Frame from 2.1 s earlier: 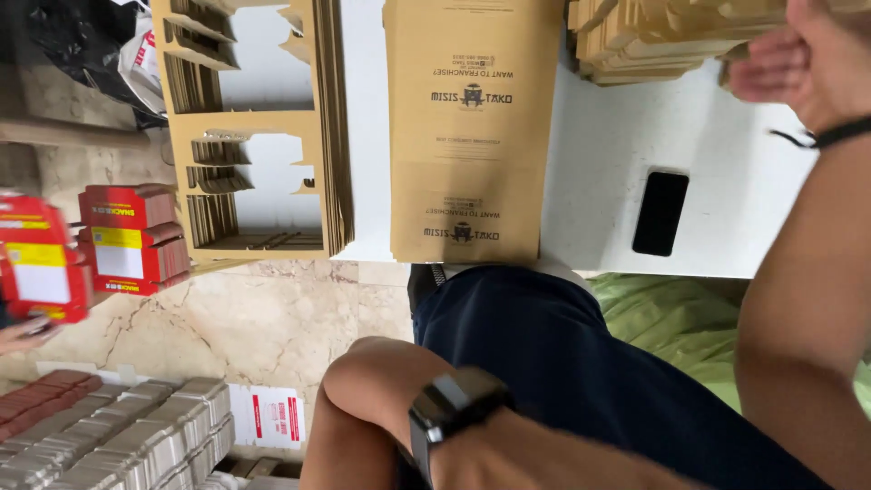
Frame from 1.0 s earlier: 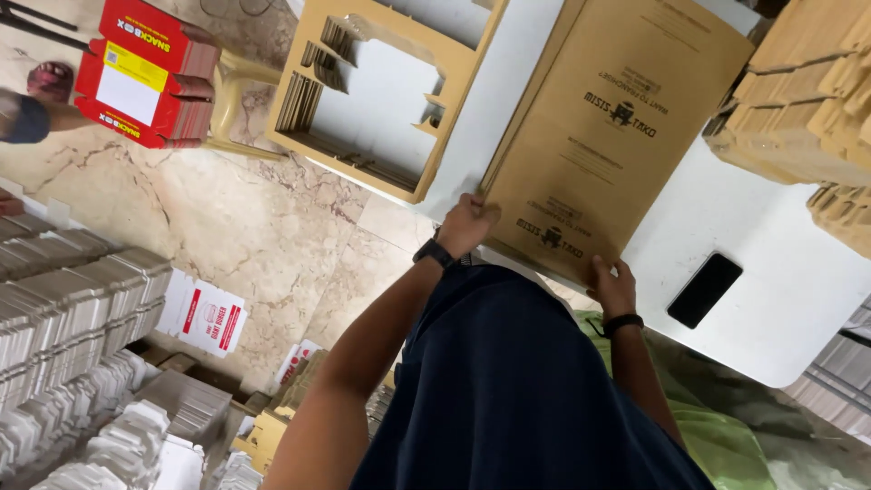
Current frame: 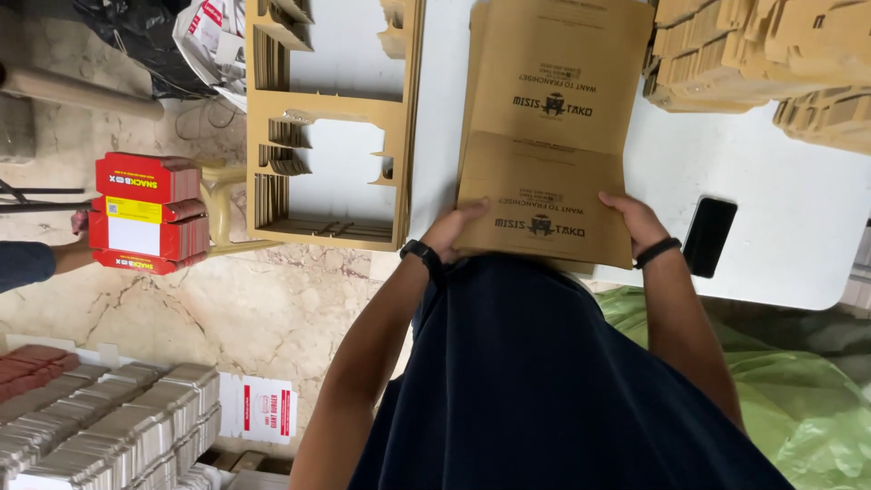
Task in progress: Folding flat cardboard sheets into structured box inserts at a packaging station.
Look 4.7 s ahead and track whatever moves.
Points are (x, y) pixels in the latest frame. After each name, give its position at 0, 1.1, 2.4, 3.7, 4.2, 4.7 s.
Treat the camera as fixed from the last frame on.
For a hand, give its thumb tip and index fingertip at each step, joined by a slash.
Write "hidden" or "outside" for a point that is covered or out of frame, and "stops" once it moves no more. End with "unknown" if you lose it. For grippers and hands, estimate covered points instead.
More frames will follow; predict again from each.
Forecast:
batch of brown printed die-cut cardboard sheets: (551, 129) (549, 180) (554, 126) (312, 182) (325, 111) (351, 125)
left hand: (497, 201)/(488, 201) (479, 241)/(482, 245) (483, 159)/(473, 176) unknown
right hand: (592, 192)/(600, 193) (601, 254)/(598, 218) (598, 173)/(597, 194) (348, 143)/(383, 158) (368, 82)/(406, 106) (440, 96)/(449, 124)

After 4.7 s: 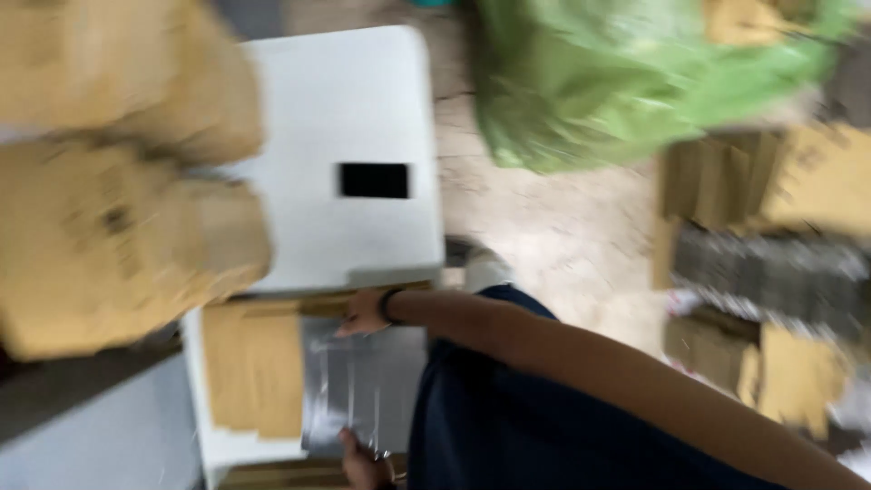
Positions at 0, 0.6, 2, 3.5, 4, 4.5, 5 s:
batch of brown printed die-cut cardboard sheets: (329, 381) (412, 294) (388, 279) (396, 273) (399, 264) (382, 270) (388, 290)
left hand: (348, 415)/(357, 417) (403, 371)/(391, 363) (399, 357)/(398, 346) (447, 365)/(441, 359) (427, 373)/(431, 368) (415, 376)/(425, 373) (424, 348)/(421, 355)
right hand: (335, 332)/(365, 324) (501, 278)/(498, 266) (452, 290)/(466, 264) (448, 369)/(474, 343) (468, 328)/(493, 303) (457, 324)/(477, 315) (480, 281)/(483, 264)

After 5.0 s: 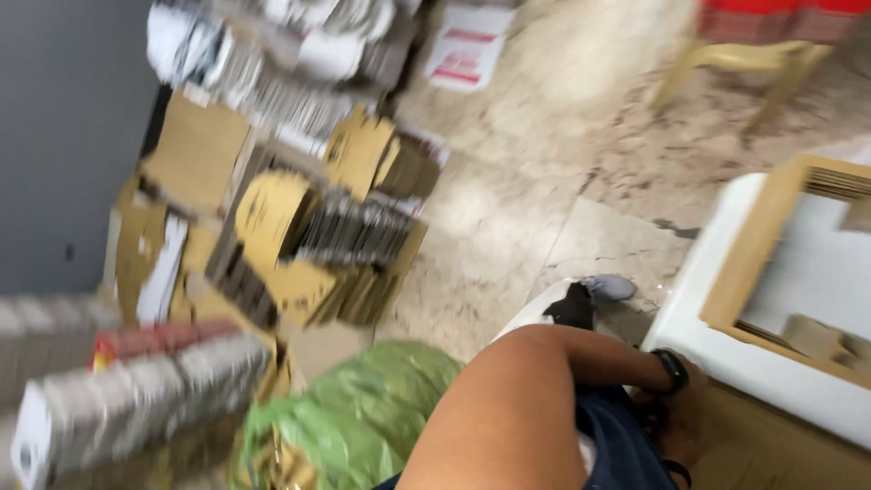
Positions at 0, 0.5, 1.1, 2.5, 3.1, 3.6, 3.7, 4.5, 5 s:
batch of brown printed die-cut cardboard sheets: (778, 452) (768, 446) (751, 444) outside outside outside outside outside outside
left hand: (699, 429)/(695, 376) (402, 298)/(386, 299) (444, 297)/(441, 301) (668, 452)/(665, 419) (659, 414)/(654, 388) (728, 444)/(701, 393) (744, 444)/(705, 399) (727, 440)/(699, 397) (712, 425)/(687, 396)
right hand: (642, 433)/(644, 446) (679, 391)/(671, 403) (670, 392)/(663, 420) (628, 385)/(622, 391) (670, 416)/(649, 427) (666, 415)/(642, 424) (680, 420)/(654, 427) (724, 434)/(694, 429) (721, 439)/(697, 457)

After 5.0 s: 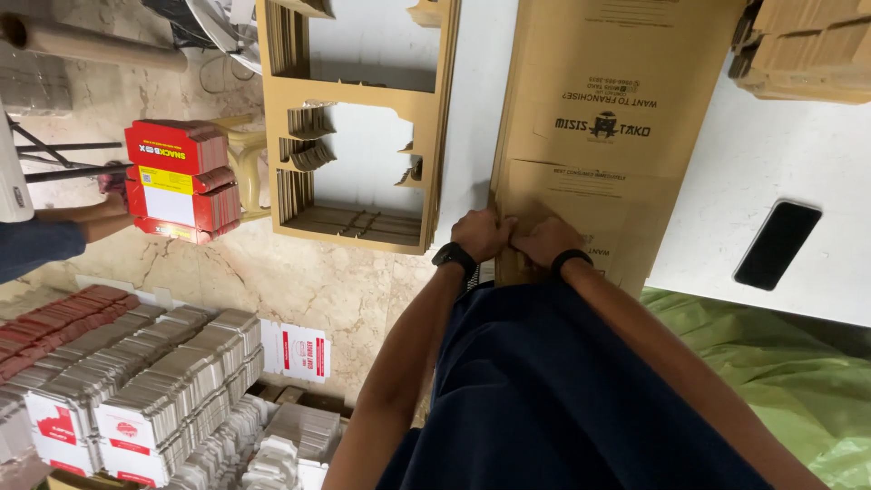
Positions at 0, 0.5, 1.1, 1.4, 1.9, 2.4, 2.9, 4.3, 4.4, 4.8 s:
right hand: (507, 240)/(530, 257) (515, 242)/(526, 255) (529, 234)/(533, 248) stops

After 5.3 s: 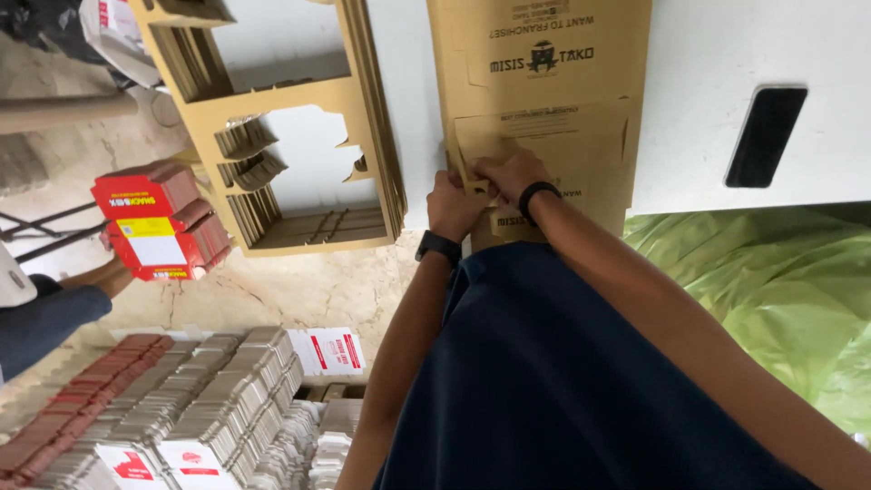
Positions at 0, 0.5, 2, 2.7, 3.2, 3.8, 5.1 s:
left hand: (494, 193)/(461, 184) (477, 181)/(465, 184) (493, 196)/(459, 181) (526, 247)/(501, 206) (521, 252)/(493, 216) (506, 220)/(447, 171) (601, 196)/(571, 118)
right hand: (470, 168)/(487, 190) (471, 176)/(486, 195) (494, 194)/(508, 205) (617, 199)/(626, 198) (598, 189)/(605, 193) (603, 201)/(594, 195) (608, 191)/(616, 179)

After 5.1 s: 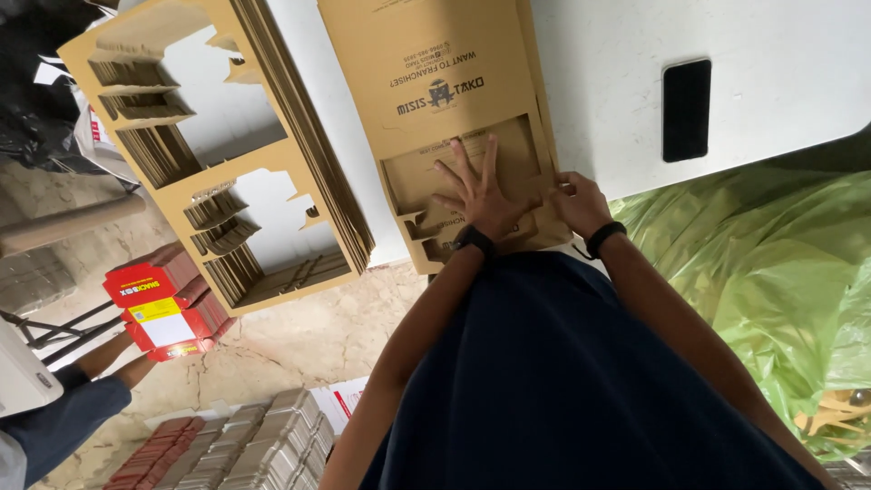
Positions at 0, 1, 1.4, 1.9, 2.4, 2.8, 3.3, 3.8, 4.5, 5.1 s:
left hand: (538, 198)/(489, 135) (527, 215)/(507, 147) (528, 221)/(506, 140) (532, 223)/(507, 143) (523, 219)/(504, 144) (531, 202)/(468, 131) (510, 186)/(466, 126) (501, 184)/(464, 126) (510, 189)/(466, 128) (514, 189)/(470, 130)
right hand: (545, 192)/(554, 180) (529, 216)/(545, 212) (527, 201)/(526, 210) (531, 207)/(535, 216) (535, 199)/(548, 200) (522, 179)/(539, 193) (517, 182)/(547, 201) (516, 183)/(552, 201) (508, 174)/(532, 190) (527, 158)/(531, 185)

